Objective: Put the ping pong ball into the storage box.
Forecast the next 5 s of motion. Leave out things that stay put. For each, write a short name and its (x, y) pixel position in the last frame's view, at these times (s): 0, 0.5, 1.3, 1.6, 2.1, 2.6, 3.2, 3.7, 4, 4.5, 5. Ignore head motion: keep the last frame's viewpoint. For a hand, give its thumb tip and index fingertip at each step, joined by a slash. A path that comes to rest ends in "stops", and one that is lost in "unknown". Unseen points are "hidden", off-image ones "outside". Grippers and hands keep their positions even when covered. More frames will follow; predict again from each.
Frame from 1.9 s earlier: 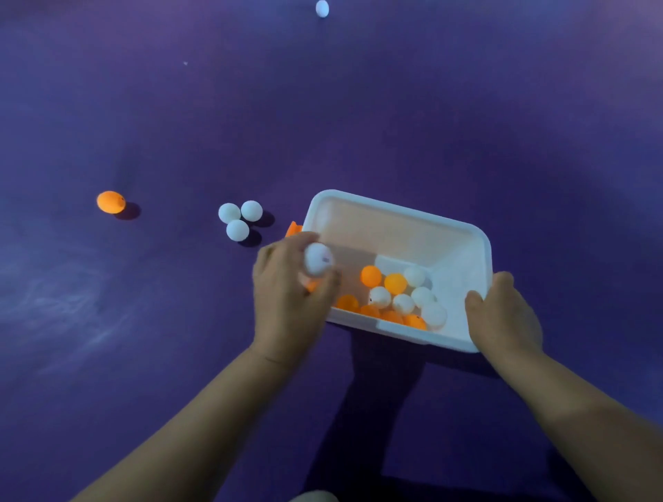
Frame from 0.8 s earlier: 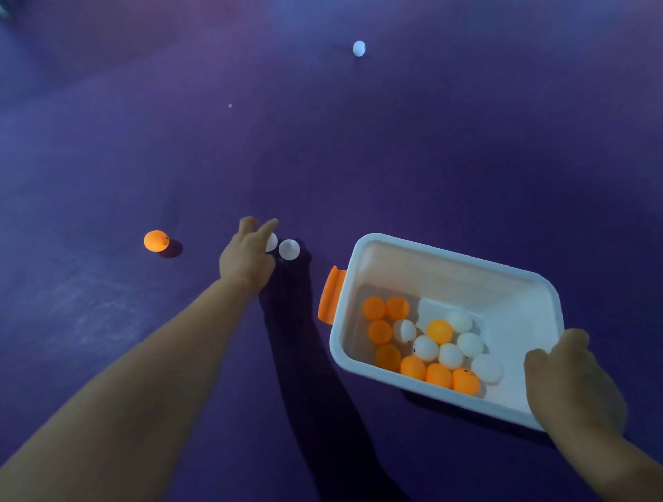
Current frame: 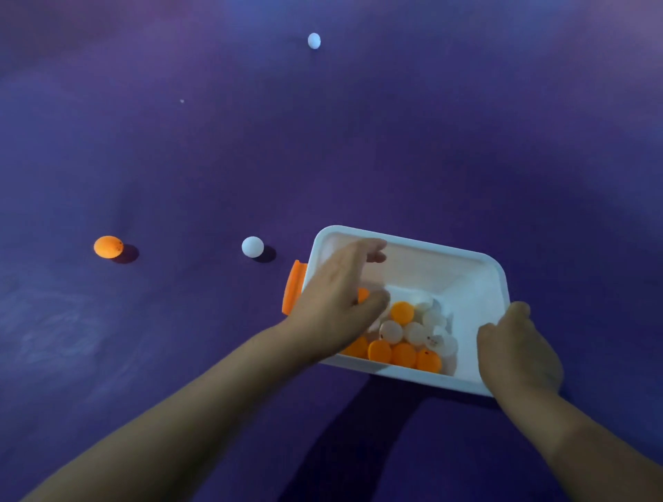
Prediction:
white storage box with orange latches: (406, 308) (403, 310) (305, 289) (311, 287) (453, 291) outside hidden hidden hidden outside outside
orange ping pong ball: (108, 246) (108, 246) (136, 207) (291, 245) hidden hidden hidden hidden hidden hidden hidden
left hand: (381, 286)/(388, 237) (261, 253)/(265, 242) (152, 207)/(141, 206) (296, 232)/(296, 209) (387, 235)/(362, 199) (565, 73)/(602, 17) unknown
right hand: (502, 324)/(505, 328) (497, 319)/(507, 331) (387, 270)/(399, 280) (396, 273)/(405, 286) (549, 276)/(562, 286) outside unknown

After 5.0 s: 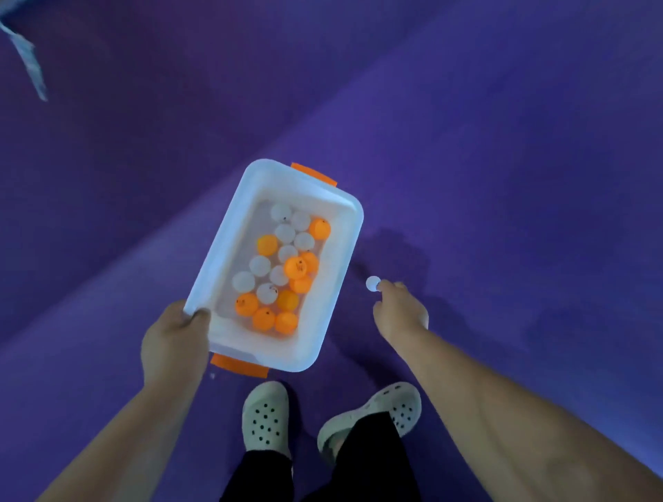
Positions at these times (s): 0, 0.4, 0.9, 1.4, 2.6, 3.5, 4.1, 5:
white storage box with orange latches: (277, 266) (288, 251) (397, 227) hidden hidden outside outside outside
white ping pong ball: (373, 284) (364, 292) (435, 224) hidden hidden hidden hidden hidden
left hand: (197, 314)/(207, 319) (232, 286)/(236, 293) (308, 256)/(316, 268) unknown
right hand: (390, 302)/(381, 283) (368, 300)/(362, 284) (462, 219)/(472, 200) unknown

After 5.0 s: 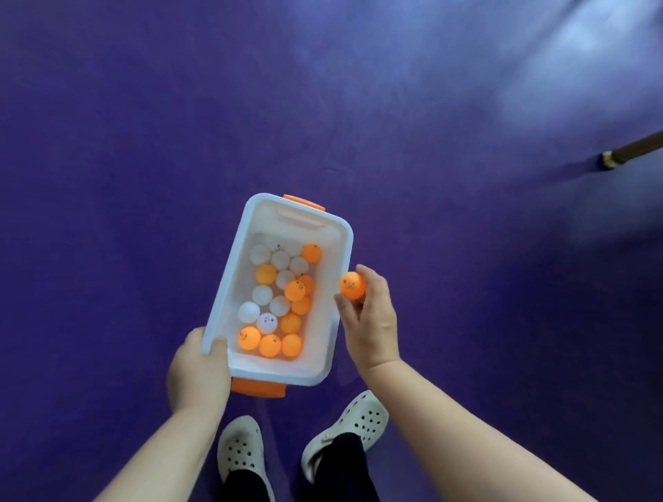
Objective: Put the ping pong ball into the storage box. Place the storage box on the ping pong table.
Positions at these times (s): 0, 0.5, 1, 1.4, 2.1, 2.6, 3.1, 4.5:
white storage box with orange latches: (280, 290) (435, 319) hidden hidden hidden hidden hidden outside
left hand: (214, 336)/(218, 334) outside/(68, 489) unknown

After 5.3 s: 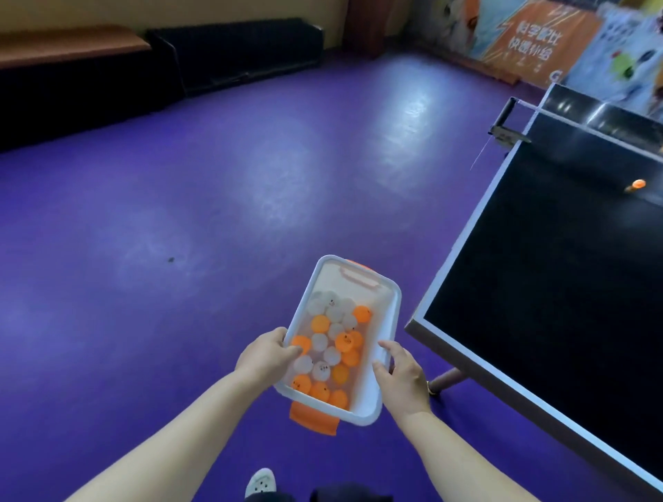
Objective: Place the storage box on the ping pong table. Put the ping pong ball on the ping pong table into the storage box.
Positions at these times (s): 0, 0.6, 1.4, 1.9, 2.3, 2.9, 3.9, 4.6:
white storage box with orange latches: (338, 341) (339, 217) (384, 129) (430, 119) (495, 117) (571, 151) (627, 174) (564, 310)
orange ping pong ball: (638, 184) (638, 184) (638, 184) (638, 184) (638, 184) (638, 184) (638, 184) outside
left hand: (297, 348)/(290, 354) (313, 215)/(310, 219) (364, 124)/(359, 122) (411, 116)/(407, 113) (479, 111)/(473, 107) (558, 144)/(549, 146) (634, 173)/(645, 176) outside
right hand: (378, 362)/(378, 342) (365, 229)/(366, 222) (399, 141)/(415, 134) (442, 128)/(455, 126) (505, 126)/(517, 125) (580, 156)/(593, 160) (632, 175)/(645, 178) (629, 176)/(629, 176)

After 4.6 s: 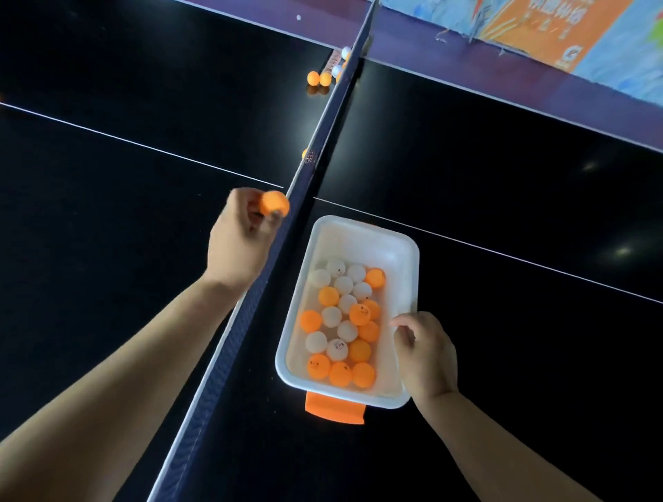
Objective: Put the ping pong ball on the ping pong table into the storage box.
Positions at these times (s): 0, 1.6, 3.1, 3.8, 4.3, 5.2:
orange ping pong ball: (308, 155) (293, 126) hidden hidden hidden hidden
left hand: (277, 209)/(265, 198) (305, 128)/(296, 115) unknown
right hand: (401, 334)/(391, 329) (402, 241)/(389, 233) unknown

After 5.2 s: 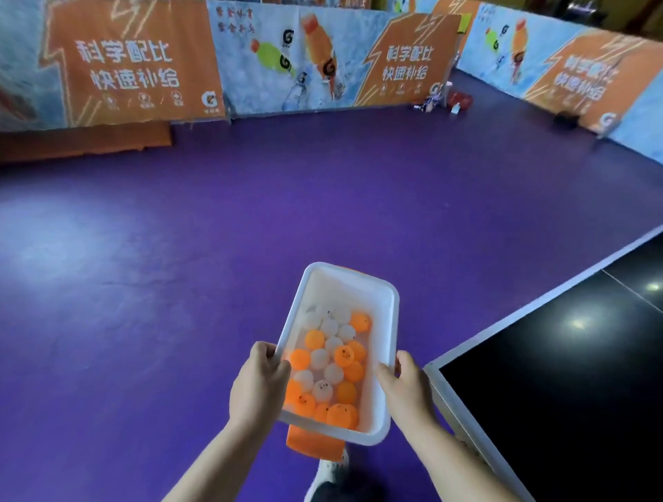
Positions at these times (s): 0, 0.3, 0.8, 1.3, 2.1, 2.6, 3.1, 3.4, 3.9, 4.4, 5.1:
white storage box with orange latches: (336, 354) (348, 283) (370, 203) (429, 177) (579, 194) outside outside outside outside outside outside
left hand: (279, 363)/(277, 360) (306, 277)/(302, 273) (345, 185)/(334, 184) (413, 153)/(403, 152) (565, 170)/(558, 163) (662, 179)/(655, 171) outside outside outside outside outside
right hand: (378, 363)/(390, 377) (381, 292)/(389, 299) (394, 208)/(401, 211) (441, 172)/(442, 179) (596, 196)/(599, 194) outside outside outside outside outside outside

